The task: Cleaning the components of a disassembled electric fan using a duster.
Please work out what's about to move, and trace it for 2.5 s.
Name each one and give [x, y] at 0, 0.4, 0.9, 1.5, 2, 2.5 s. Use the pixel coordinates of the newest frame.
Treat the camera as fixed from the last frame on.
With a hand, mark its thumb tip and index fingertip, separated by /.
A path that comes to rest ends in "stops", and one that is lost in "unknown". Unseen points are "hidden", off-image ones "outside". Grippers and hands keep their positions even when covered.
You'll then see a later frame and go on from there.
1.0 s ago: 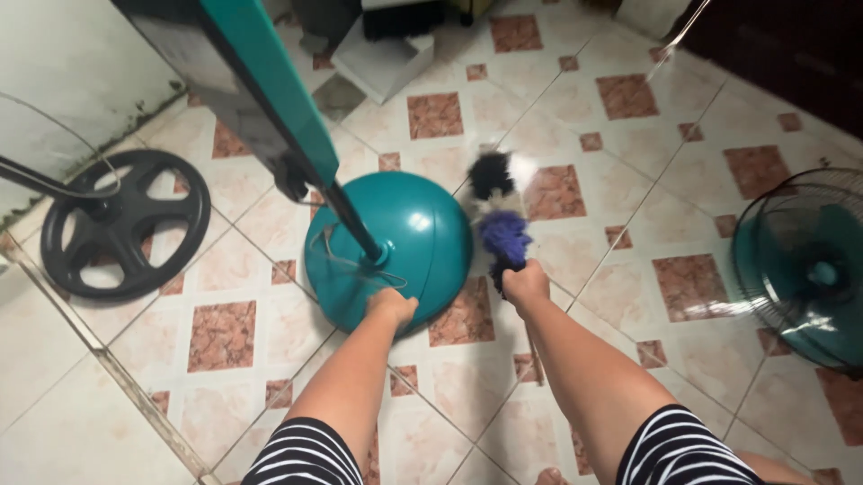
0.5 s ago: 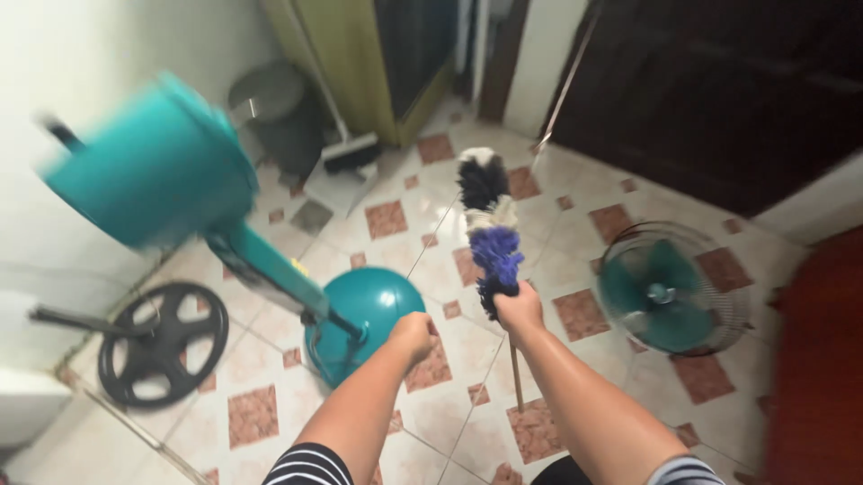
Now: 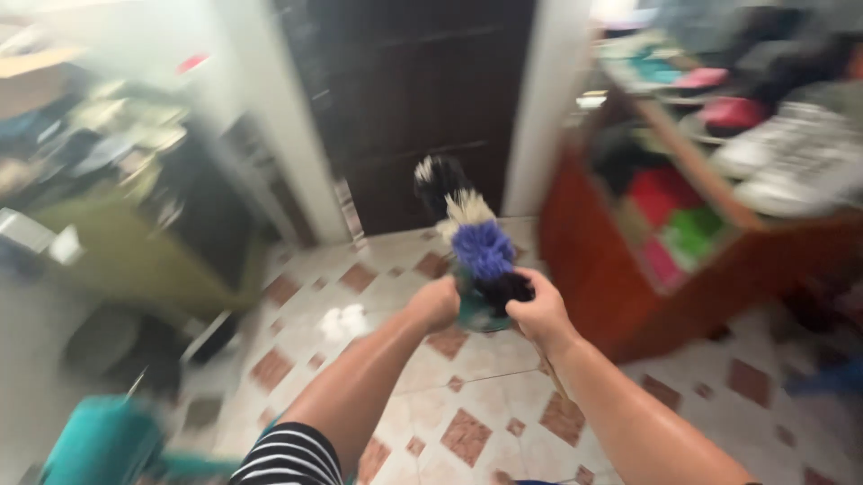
black, white and purple duster: [481, 251] [806, 103] outside outside hidden hidden
left hand: [456, 298]/[455, 296] [701, 222]/[705, 192] [861, 148]/[848, 125] [704, 131]/[686, 127] [313, 304]/[311, 311] outside
right hand: [510, 303]/[512, 273] [774, 177]/[803, 141] [833, 108]/outside [727, 85]/[737, 59] [366, 281]/[351, 257] [94, 470]/[84, 446]

